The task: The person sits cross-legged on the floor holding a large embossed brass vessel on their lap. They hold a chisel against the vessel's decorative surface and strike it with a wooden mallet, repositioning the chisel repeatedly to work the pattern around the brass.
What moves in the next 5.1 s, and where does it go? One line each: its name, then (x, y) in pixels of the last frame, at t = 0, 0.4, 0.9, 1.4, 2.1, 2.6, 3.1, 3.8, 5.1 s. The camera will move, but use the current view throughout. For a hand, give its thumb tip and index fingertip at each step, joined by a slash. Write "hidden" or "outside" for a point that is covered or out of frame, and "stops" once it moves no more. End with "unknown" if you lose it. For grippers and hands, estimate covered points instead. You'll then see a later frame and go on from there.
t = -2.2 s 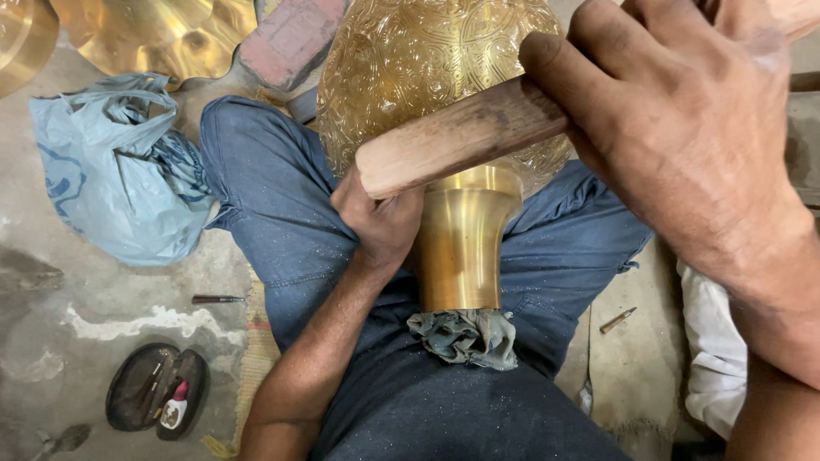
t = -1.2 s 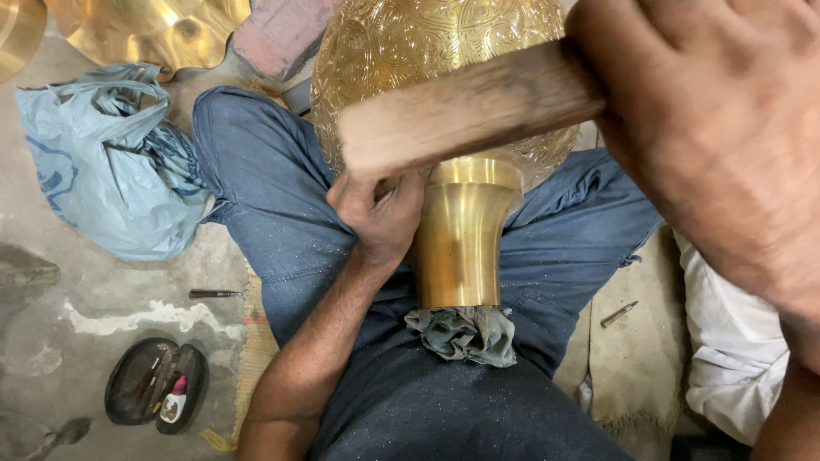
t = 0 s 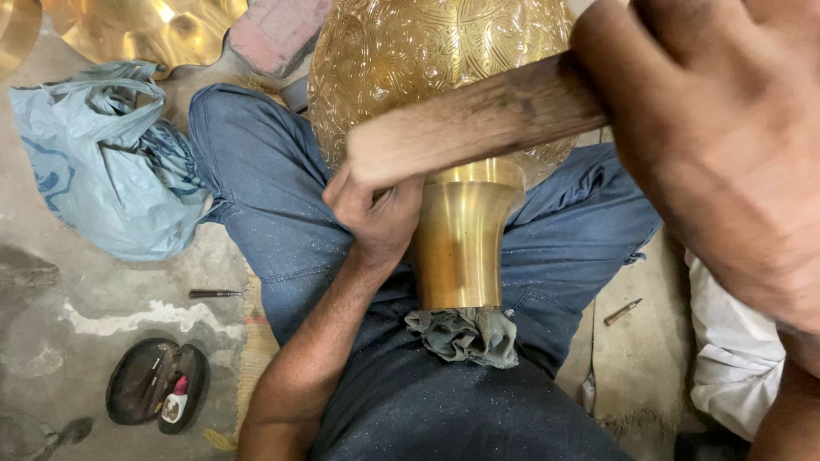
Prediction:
wooden mallet stick: (493, 115) (514, 106) (500, 117) (498, 125) (510, 133) (510, 138) (502, 145) (514, 118) (509, 130)
left hand: (417, 152)/(387, 137) (420, 150)/(398, 145) (415, 155)/(397, 148) (418, 156)/(399, 153) (415, 157)/(405, 143) (424, 155)/(410, 127) (413, 160)/(399, 141) stops
right hand: (617, 69)/(615, 48) (616, 82)/(592, 32) (623, 84)/(590, 42) (636, 96)/(608, 52) (603, 102)/(594, 57) (625, 114)/(613, 78) (638, 112)/(611, 60) (625, 88)/(605, 65) (613, 80)/(599, 62)

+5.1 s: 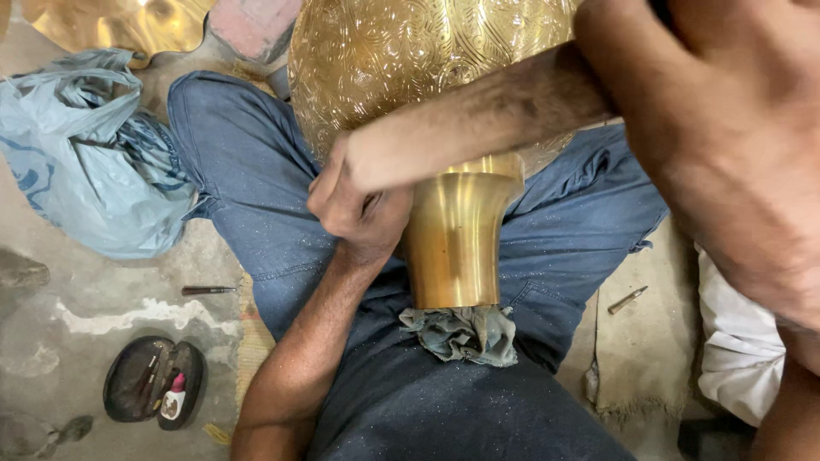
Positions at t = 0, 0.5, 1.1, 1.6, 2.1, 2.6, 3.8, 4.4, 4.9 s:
wooden mallet stick: (500, 113) (503, 106) (495, 127) (505, 112) (504, 118) (511, 130) (582, 127) (618, 103) (581, 111)
left hand: (402, 149)/(383, 129) (408, 145)/(386, 130) (396, 143)/(388, 131) (394, 141)/(388, 118) (396, 139)/(391, 121) (399, 142)/(395, 128) (450, 138)/(451, 107) stops
right hand: (620, 51)/(603, 30) (629, 53)/(597, 14) (634, 51)/(601, 3) (635, 92)/(608, 27) (634, 69)/(608, 24) (648, 89)/(628, 48) (674, 127)/(683, 90) (687, 126)/(694, 89) (690, 126)/(690, 91)

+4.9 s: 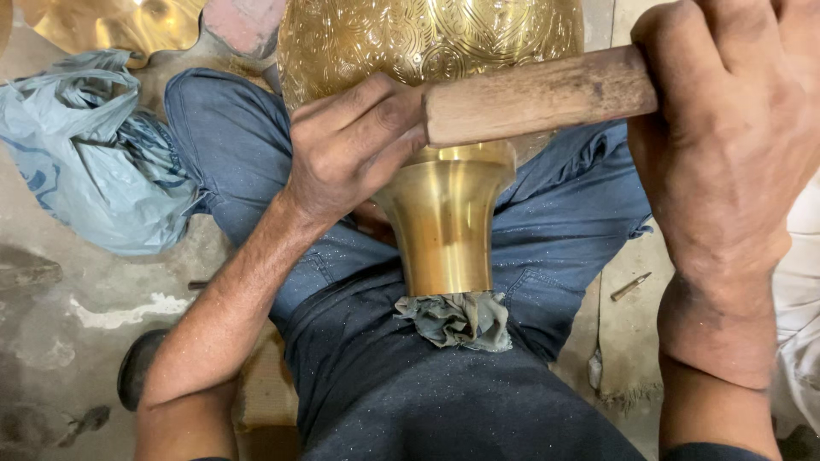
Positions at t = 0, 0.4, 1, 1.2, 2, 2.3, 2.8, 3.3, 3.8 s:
wooden mallet stick: (564, 93) (568, 93) (589, 88) (608, 74) (660, 73) (563, 87) (560, 91) (589, 75) (587, 101)
right hand: (674, 105)/(670, 68) (675, 101)/(670, 64) (675, 101)/(668, 64) (678, 95)/(668, 58) (679, 92)/(664, 55) (661, 95)/(657, 49) (670, 91)/(672, 40) (664, 97)/(674, 32) (660, 92)/(658, 56)

